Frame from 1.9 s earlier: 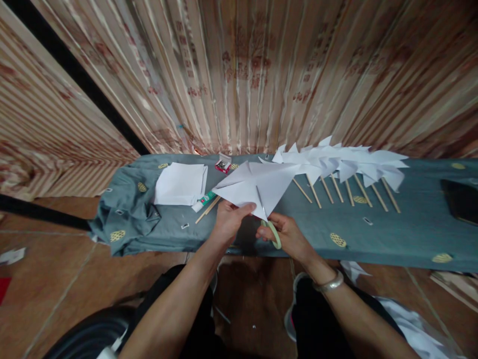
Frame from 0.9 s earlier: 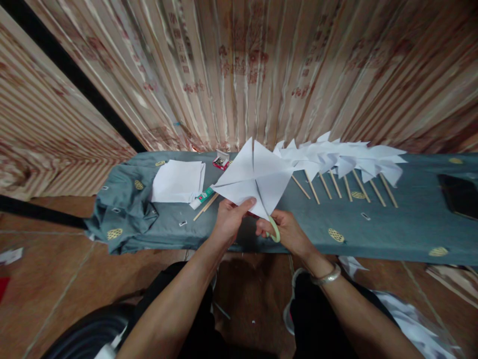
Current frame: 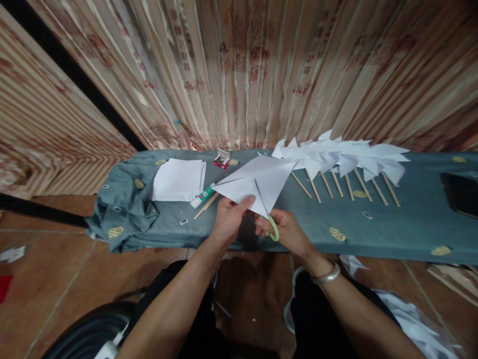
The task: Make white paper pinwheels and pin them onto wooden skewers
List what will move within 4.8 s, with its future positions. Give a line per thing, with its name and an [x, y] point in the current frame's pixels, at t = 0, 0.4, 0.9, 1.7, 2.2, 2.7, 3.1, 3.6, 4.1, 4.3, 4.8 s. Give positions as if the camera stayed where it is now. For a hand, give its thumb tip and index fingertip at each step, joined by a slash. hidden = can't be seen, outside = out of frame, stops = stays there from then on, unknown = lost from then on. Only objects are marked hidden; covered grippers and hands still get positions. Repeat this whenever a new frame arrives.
white paper square with diagonal slits: [253, 179] [252, 179] [234, 184] [272, 200] [271, 189] [252, 178] [243, 170] [248, 175] stops
scissors with light green handles: [269, 216] [268, 216] [287, 219] [308, 206] [308, 196] [288, 209] [272, 234] [271, 232] stops
left hand: [259, 197]/[251, 197] [259, 196]/[251, 196] [243, 189]/[237, 181] [266, 210]/[259, 207] [280, 209]/[273, 207] [259, 193]/[249, 184] [249, 185]/[240, 180] [255, 189]/[241, 176] stops
right hand: [252, 222]/[256, 225] [251, 222]/[255, 226] [277, 225]/[274, 223] [292, 206]/[296, 197] [290, 195]/[297, 188] [272, 215]/[274, 211] [260, 247]/[260, 241] [260, 241]/[258, 238] stops

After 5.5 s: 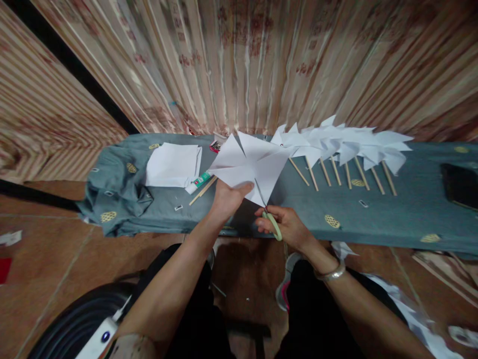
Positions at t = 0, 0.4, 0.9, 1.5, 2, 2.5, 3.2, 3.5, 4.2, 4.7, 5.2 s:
white paper square with diagonal slits: [249, 166] [250, 163] [255, 164] [258, 168] [257, 168] [256, 167] [242, 171] [247, 180] [252, 191] stops
scissors with light green handles: [267, 213] [267, 212] [268, 211] [271, 211] [271, 210] [270, 209] [300, 196] [307, 192] stops
left hand: [255, 183]/[248, 175] [253, 183]/[247, 173] [258, 187]/[251, 179] [261, 189]/[253, 183] [261, 189]/[253, 186] [261, 189]/[252, 184] [247, 186]/[238, 176] [252, 194]/[243, 185] [248, 198]/[244, 190] [240, 207]/[247, 206] [196, 189]/[198, 179]
right hand: [253, 223]/[256, 219] [253, 222]/[256, 220] [254, 219]/[255, 217] [254, 217]/[260, 221] [253, 217]/[261, 221] [252, 217]/[257, 220] [304, 203]/[312, 190] [309, 197]/[315, 184] [264, 205]/[259, 193] [259, 202]/[256, 189] [260, 198]/[261, 183]

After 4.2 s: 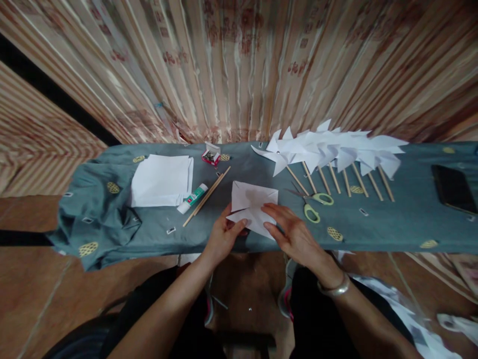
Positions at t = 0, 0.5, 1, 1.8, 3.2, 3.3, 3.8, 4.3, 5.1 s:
green and white glue stick: [193, 197] [193, 197] [195, 197] [257, 210] [268, 197] [267, 195] [265, 194] [261, 195] [258, 199]
left hand: [250, 218]/[243, 205] [240, 224]/[247, 222] [190, 207]/[192, 195] [251, 222]/[253, 209] [250, 228]/[257, 219] [251, 228]/[258, 220] [250, 227]/[256, 220] stops
right hand: [267, 224]/[260, 210] [260, 217]/[255, 203] [262, 215]/[261, 198] [256, 214]/[253, 211] [256, 202]/[262, 205] [255, 201]/[262, 204] [253, 199]/[260, 203] [250, 201]/[258, 205] [250, 207]/[253, 203]

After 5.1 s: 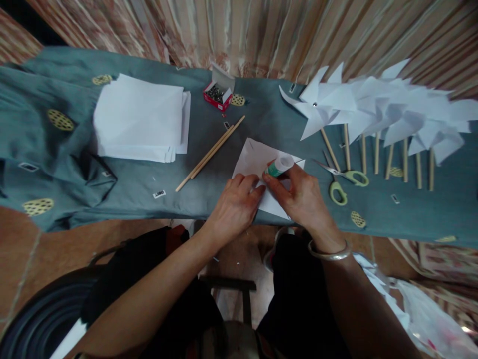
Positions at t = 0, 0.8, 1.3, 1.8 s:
green and white glue stick: [278, 167] [294, 164] [298, 164] [283, 164]
right hand: [266, 176]/[269, 171] [281, 170]/[279, 171] [283, 170]/[283, 171] [269, 172]/[273, 169]

